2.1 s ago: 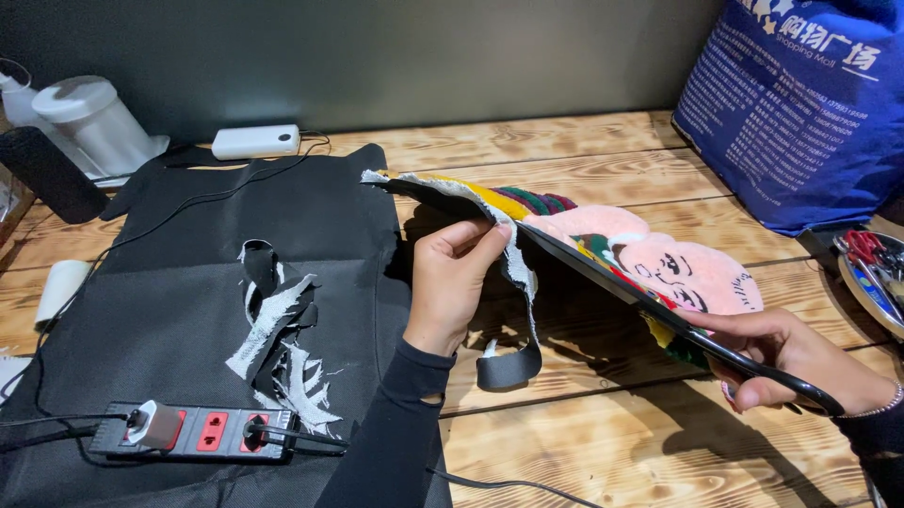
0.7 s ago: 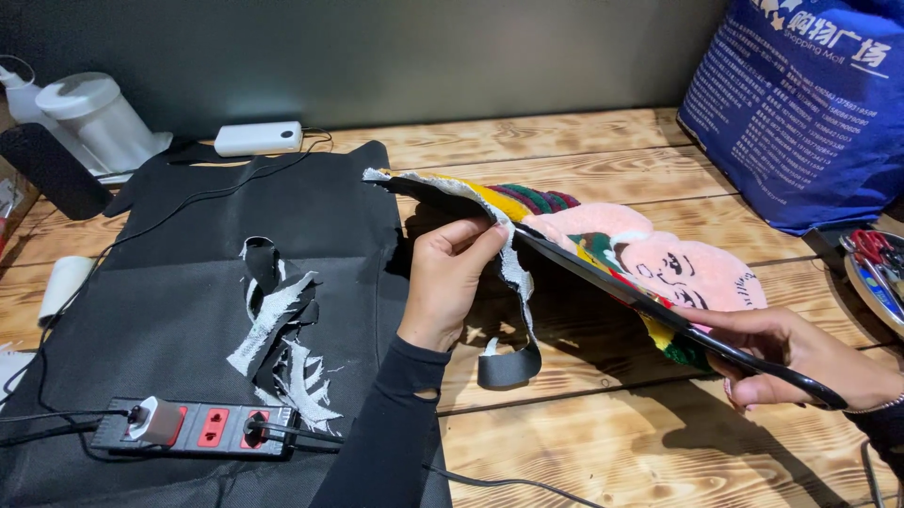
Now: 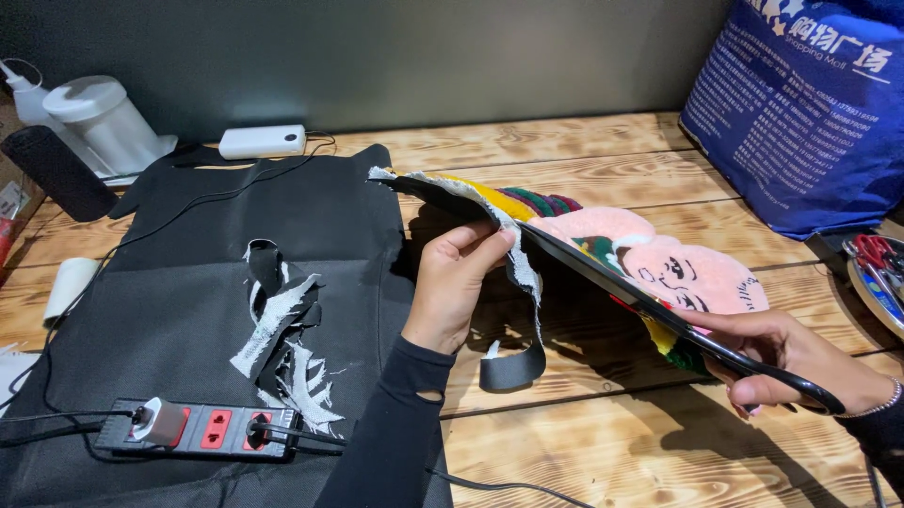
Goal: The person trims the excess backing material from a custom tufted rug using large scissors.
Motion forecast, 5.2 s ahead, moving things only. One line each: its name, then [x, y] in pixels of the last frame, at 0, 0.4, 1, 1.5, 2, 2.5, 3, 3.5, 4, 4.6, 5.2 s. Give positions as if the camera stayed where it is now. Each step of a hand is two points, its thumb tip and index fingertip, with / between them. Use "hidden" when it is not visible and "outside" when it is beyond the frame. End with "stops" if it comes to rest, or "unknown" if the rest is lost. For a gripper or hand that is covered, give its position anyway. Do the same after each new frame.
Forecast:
large black scissors: [653, 306] [650, 305] [643, 306] [639, 304] [644, 309] [636, 311] [630, 310] [628, 306] [628, 307] [624, 320] [615, 320]
left hand: [508, 236]/[515, 223] [508, 236]/[515, 223] [488, 218]/[494, 220] [485, 217]/[492, 219] [486, 216]/[496, 215] [484, 216]/[494, 216] [490, 219]/[498, 215] [492, 218]/[501, 221] [490, 220]/[500, 213] stops
right hand: [730, 395]/[678, 321] [713, 389]/[672, 317] [699, 383]/[660, 318] [691, 379]/[653, 311] [710, 395]/[670, 318] [705, 403]/[671, 330] [689, 397]/[657, 322] [674, 387]/[645, 317] [703, 387]/[658, 322] [679, 402]/[650, 334] [667, 412]/[640, 335]

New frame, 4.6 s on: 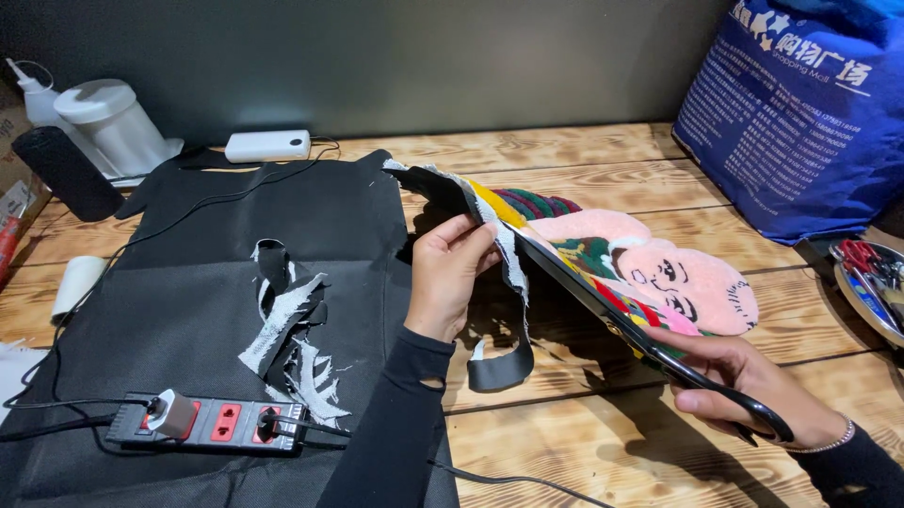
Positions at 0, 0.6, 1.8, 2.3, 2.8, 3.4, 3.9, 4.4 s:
large black scissors: [620, 323] [611, 324] [610, 327] [613, 325] [611, 317] [611, 312] stops
right hand: [675, 404]/[646, 337] [663, 414]/[636, 338] [671, 415]/[631, 341] [679, 404]/[632, 334] [661, 397]/[625, 325] [661, 391]/[634, 326] [660, 383]/[632, 321] [658, 382]/[631, 321]

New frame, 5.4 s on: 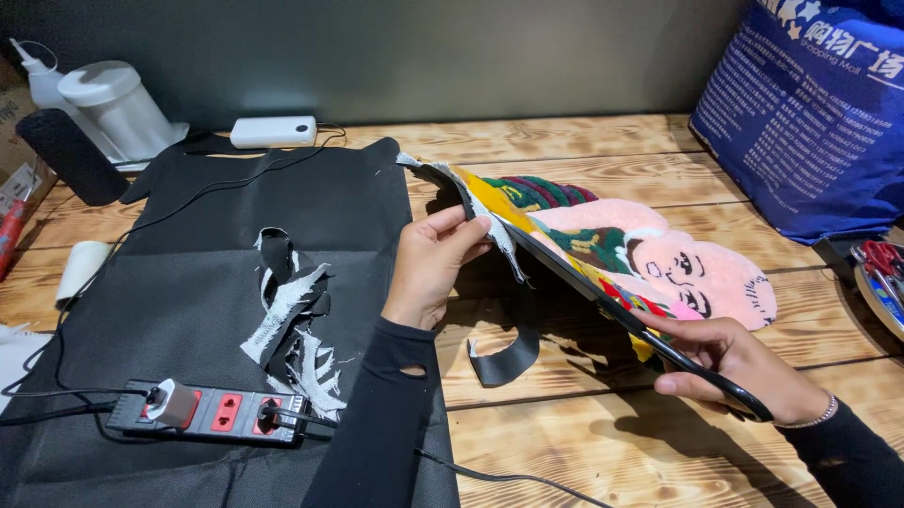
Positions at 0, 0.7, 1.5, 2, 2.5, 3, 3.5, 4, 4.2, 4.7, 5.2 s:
large black scissors: [613, 309] [616, 320] [617, 320] [618, 324] [627, 325] [625, 327] [634, 333] [626, 322] [615, 326] [606, 334] [624, 338]
left hand: [484, 221]/[492, 209] [496, 226]/[503, 214] [497, 224]/[508, 210] [497, 225]/[508, 211] [504, 230]/[516, 217] [505, 233]/[516, 219] [506, 233]/[517, 223] [514, 242]/[516, 217] [510, 244]/[505, 220] [487, 226]/[497, 227] [504, 232]/[511, 239]
right hand: [656, 386]/[634, 322] [672, 415]/[637, 332] [660, 411]/[639, 333] [663, 419]/[640, 338] [681, 421]/[649, 341] [664, 413]/[644, 343] [692, 426]/[649, 342] [673, 415]/[646, 338] [658, 419]/[637, 338] [664, 425]/[630, 344] [674, 433]/[645, 344]

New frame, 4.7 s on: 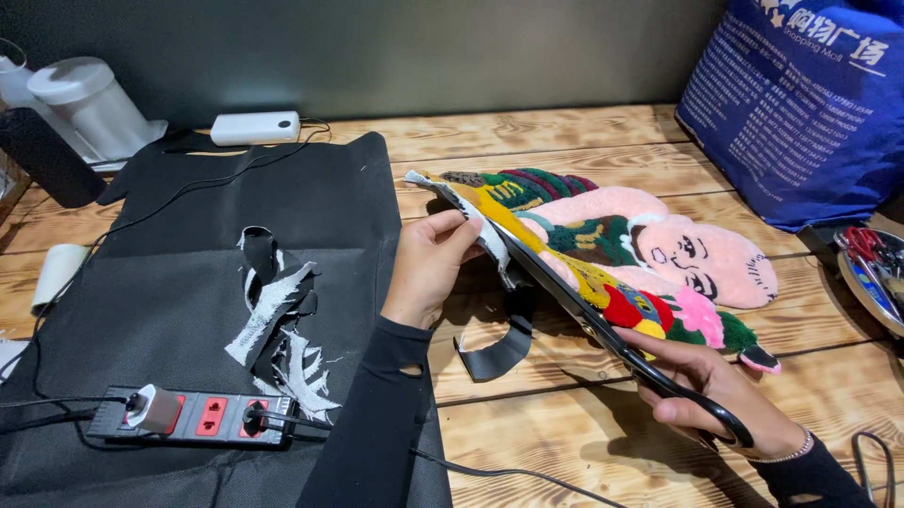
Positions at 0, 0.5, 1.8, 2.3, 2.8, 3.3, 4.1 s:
large black scissors: [597, 326] [615, 330] [640, 332] [642, 335] [641, 338] [648, 341] [656, 341]
left hand: [478, 220]/[488, 221] [495, 226]/[503, 233] [510, 234]/[520, 235] [512, 234]/[519, 236] [517, 233]/[524, 232] [519, 235]/[527, 238] [528, 235]/[534, 238]
right hand: [656, 415]/[621, 335] [666, 422]/[636, 335] [715, 429]/[670, 346] [687, 431]/[668, 348] [684, 435]/[670, 353] [705, 461]/[688, 364] [700, 452]/[690, 364]

